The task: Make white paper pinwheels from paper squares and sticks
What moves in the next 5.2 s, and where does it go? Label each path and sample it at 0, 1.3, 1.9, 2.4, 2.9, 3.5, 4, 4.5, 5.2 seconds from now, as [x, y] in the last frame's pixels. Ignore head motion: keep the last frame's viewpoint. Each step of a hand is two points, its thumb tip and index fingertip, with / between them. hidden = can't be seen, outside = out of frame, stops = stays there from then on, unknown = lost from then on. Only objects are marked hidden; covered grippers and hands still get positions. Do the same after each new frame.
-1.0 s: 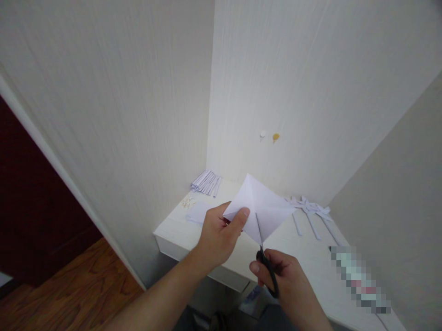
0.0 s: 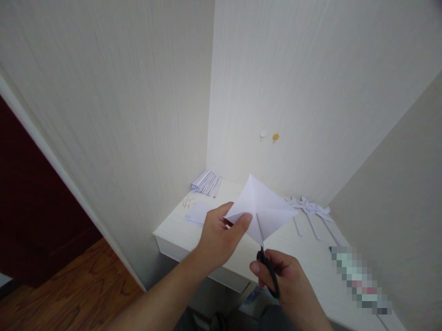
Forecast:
creased white paper square: [257, 209] [260, 209] [247, 208] [261, 227] [257, 220] [247, 200] [246, 204] stops
black-handled scissors: [263, 255] [264, 254] [303, 245] [288, 225] [282, 224] [266, 263] [258, 264] stops
left hand: [251, 214]/[245, 225] [251, 213]/[246, 226] [239, 216]/[237, 220] [249, 221]/[245, 222] [255, 232]/[253, 244] [246, 215]/[241, 228] [244, 220]/[240, 232] stops
right hand: [245, 260]/[260, 279] [246, 261]/[261, 278] [274, 251]/[278, 252] [266, 225]/[264, 225] [263, 222]/[263, 226] [256, 271]/[259, 287] [246, 274]/[255, 296] [242, 273]/[256, 295] [240, 270]/[254, 294]

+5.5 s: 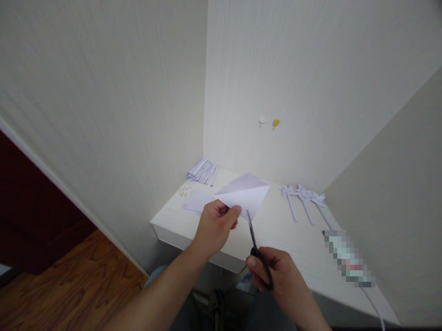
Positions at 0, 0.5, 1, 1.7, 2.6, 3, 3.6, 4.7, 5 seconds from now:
creased white paper square: [244, 192] [244, 194] [246, 195] [248, 198] [244, 200] [245, 202] [244, 201] [235, 197] [247, 225]
black-handled scissors: [255, 248] [253, 244] [255, 242] [256, 239] [254, 242] [253, 243] [253, 243] [253, 265] [305, 232]
left hand: [242, 206]/[237, 222] [242, 208]/[237, 222] [243, 209]/[239, 223] [246, 212]/[241, 227] [235, 198]/[231, 210] [236, 199]/[230, 213] [236, 199]/[229, 214] [226, 196]/[221, 208] [238, 216]/[228, 226]
right hand: [240, 256]/[254, 277] [240, 248]/[251, 271] [242, 245]/[253, 269] [242, 243]/[254, 267] [239, 246]/[253, 268] [238, 247]/[252, 268] [238, 247]/[253, 268] [242, 279]/[259, 291] [279, 239]/[279, 235]

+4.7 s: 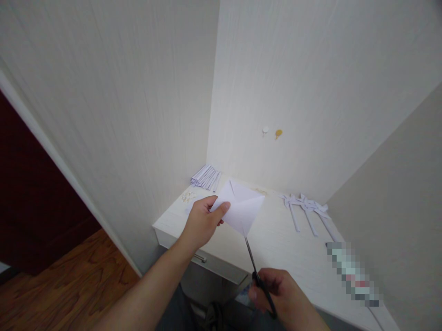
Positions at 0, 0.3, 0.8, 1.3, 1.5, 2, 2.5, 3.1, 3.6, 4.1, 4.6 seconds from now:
creased white paper square: [238, 204] [249, 233] [266, 226] [258, 221] [257, 221] [256, 216] [257, 214] [246, 200] [249, 200] stops
black-handled scissors: [255, 274] [307, 242] [299, 240] [290, 239] [290, 238] [290, 233] [284, 230] [267, 252] [254, 259] stops
left hand: [230, 203]/[225, 214] [241, 223]/[231, 233] [252, 221]/[243, 210] [252, 224]/[247, 231] [253, 223]/[247, 225] [258, 229]/[255, 236] [254, 227]/[249, 233] [241, 214]/[238, 214] [244, 215]/[240, 212] [247, 215]/[244, 221] [246, 216]/[243, 233]
right hand: [244, 288]/[261, 302] [281, 248]/[281, 244] [272, 235]/[274, 238] [263, 242]/[264, 244] [264, 239]/[262, 238] [264, 235]/[264, 238] [263, 230]/[263, 238] [255, 256]/[251, 260] [240, 269]/[245, 279] [240, 269]/[250, 282] [242, 266]/[254, 284]

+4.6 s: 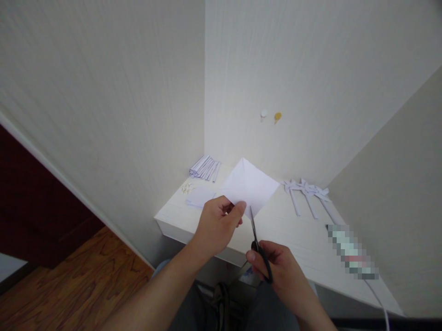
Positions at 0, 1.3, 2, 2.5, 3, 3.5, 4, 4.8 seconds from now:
left hand: [244, 202]/[241, 219] [248, 207]/[243, 225] stops

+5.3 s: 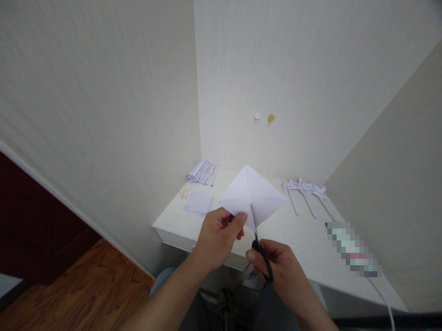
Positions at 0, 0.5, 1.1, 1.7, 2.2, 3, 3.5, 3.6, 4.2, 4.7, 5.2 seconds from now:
creased white paper square: [251, 198] [251, 198] [252, 200] [251, 199] [251, 199] [251, 200] [232, 203] [232, 207] [239, 255] [225, 251] [215, 243]
black-handled scissors: [256, 242] [258, 243] [258, 243] [258, 243] [258, 243] [258, 243] [267, 247] [275, 238] [267, 245] [259, 233] [248, 227]
left hand: [247, 214]/[244, 230] [247, 214]/[244, 231] [249, 216]/[244, 233] [248, 215]/[244, 233] [248, 215]/[244, 232] [248, 215]/[244, 232] [230, 219]/[227, 233] [230, 223]/[226, 238] [225, 263]/[222, 244] [227, 250]/[223, 243] [217, 239]/[214, 235]
right hand: [241, 250]/[258, 267] [242, 252]/[257, 268] [243, 250]/[258, 268] [244, 250]/[257, 268] [244, 250]/[257, 268] [243, 252]/[256, 268] [254, 253]/[262, 262] [257, 242]/[259, 245] [251, 272]/[258, 275] [253, 249]/[256, 245] [249, 238]/[251, 231]

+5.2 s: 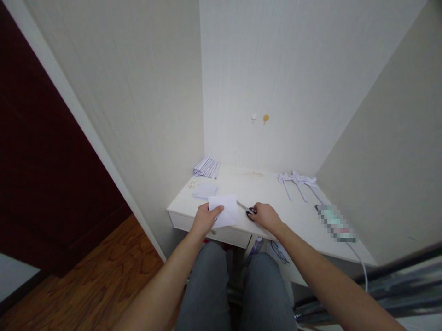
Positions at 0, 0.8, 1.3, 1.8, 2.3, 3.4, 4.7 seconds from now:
creased white paper square: [224, 211] [224, 214] [240, 207] [263, 141] [259, 141] stops
left hand: [225, 207]/[222, 206] [228, 212]/[224, 207] [244, 203]/[240, 199] [267, 137]/[262, 141] [261, 137]/[258, 139] stops
right hand: [250, 215]/[251, 210] [247, 208]/[248, 204] [260, 223]/[254, 223] [274, 153]/[273, 153] [270, 149]/[269, 149] stops

